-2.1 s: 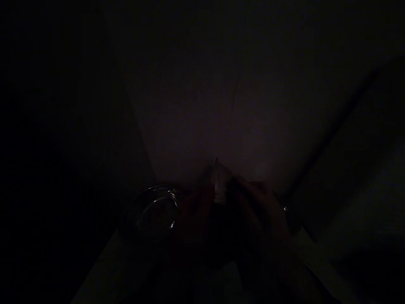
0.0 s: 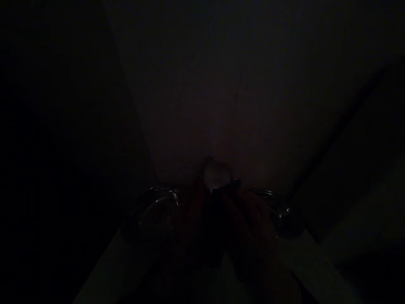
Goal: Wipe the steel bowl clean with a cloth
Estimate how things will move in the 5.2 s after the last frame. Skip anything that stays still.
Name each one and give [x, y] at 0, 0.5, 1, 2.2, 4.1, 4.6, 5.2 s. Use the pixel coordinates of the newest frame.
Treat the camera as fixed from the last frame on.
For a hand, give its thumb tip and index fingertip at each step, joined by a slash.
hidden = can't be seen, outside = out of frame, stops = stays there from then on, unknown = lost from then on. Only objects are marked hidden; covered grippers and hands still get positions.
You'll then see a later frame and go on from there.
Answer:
small steel bowl: [217, 180] [209, 179] [212, 177] [213, 177] [223, 179] [224, 178] [228, 180]
left hand: [199, 182]/[204, 186] [188, 178]/[202, 181] [194, 183]/[206, 189] [203, 184]/[206, 181] [206, 187]/[210, 182] [208, 187]/[212, 180] [208, 186]/[213, 186]
right hand: [227, 213]/[220, 193] [224, 217]/[215, 198] [225, 219]/[215, 200] [221, 222]/[212, 201] [226, 222]/[215, 203] stops

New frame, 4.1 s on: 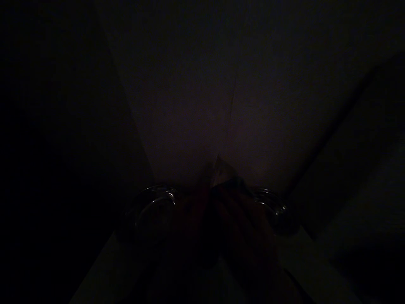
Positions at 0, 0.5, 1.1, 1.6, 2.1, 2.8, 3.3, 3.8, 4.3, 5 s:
left hand: [204, 187]/[208, 181] [207, 187]/[210, 179] [207, 186]/[212, 185] [206, 186]/[212, 189] [207, 186]/[213, 189] [208, 191]/[210, 198] [206, 186]/[212, 197] [204, 182]/[209, 193] [205, 186]/[209, 193] [212, 186]/[220, 197]
right hand: [225, 221]/[214, 203] [227, 222]/[214, 204] [227, 221]/[212, 205] [230, 216]/[216, 202] [228, 218]/[215, 203] [223, 226]/[209, 212] [223, 226]/[210, 209] [221, 224]/[209, 209] [223, 225]/[210, 210] [235, 215]/[222, 197]

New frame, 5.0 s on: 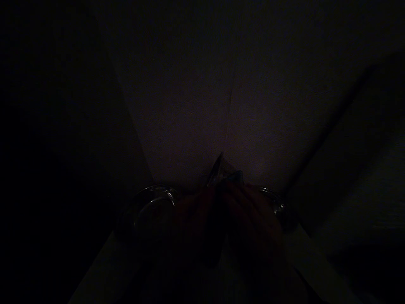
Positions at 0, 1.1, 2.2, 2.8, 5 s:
left hand: [212, 185]/[220, 196] [203, 182]/[209, 195] [196, 185]/[198, 193] [198, 183]/[201, 192] [190, 183]/[197, 187]
right hand: [234, 213]/[221, 196] [232, 216]/[217, 199] [230, 223]/[214, 207] [239, 211]/[226, 190] [233, 226]/[218, 206]

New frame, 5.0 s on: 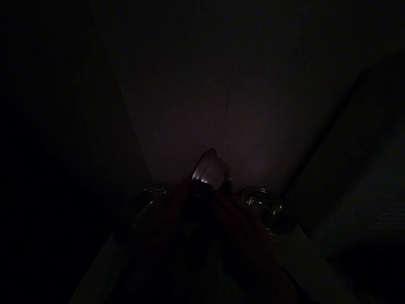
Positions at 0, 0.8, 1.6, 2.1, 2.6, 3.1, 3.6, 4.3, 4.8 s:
small steel bowl: [211, 175] [209, 175] [214, 177] [214, 178] [215, 179] [218, 182] [224, 185] stops
dark cloth: [206, 220] [204, 220] [208, 217] [207, 216] [206, 217] [208, 219] [215, 223] [209, 219] [207, 222]
left hand: [185, 184]/[192, 188] [185, 178]/[196, 189] [192, 185]/[196, 197] [195, 187]/[201, 195] [199, 187]/[205, 195] [200, 187]/[206, 193] [204, 192]/[205, 197] [204, 191]/[205, 194] [203, 200]/[203, 207]
right hand: [226, 226]/[212, 207] [224, 229]/[211, 210] [225, 217]/[214, 198] [223, 218]/[212, 199] [220, 217]/[208, 201] [221, 214]/[210, 198] [228, 204]/[220, 184] [216, 221]/[205, 207] [220, 209]/[211, 195]

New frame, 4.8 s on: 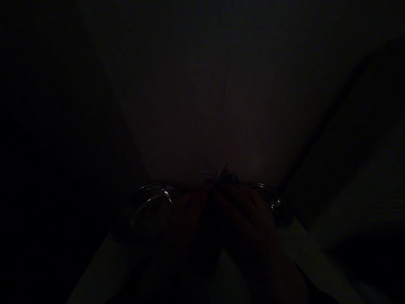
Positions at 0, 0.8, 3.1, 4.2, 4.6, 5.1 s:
dark cloth: [212, 220] [213, 224] [219, 231] [220, 233] [219, 227] [220, 227]
left hand: [205, 197]/[206, 205] [209, 186]/[214, 199] [210, 189]/[220, 197] [210, 188]/[220, 193] [210, 187]/[219, 194] [210, 190]/[217, 197]

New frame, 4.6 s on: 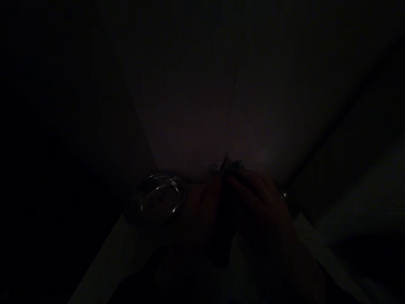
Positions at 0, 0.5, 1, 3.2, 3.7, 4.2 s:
small steel bowl: [228, 171] [228, 171] hidden [222, 161] [219, 163] [215, 165]
dark cloth: [225, 214] [227, 213] [225, 213] [225, 200] [218, 205] [216, 205]
right hand: [233, 196]/[224, 179] [235, 193]/[226, 175] [229, 197]/[224, 176] [226, 223]/[211, 208] [230, 212]/[219, 196] [231, 208]/[219, 191]

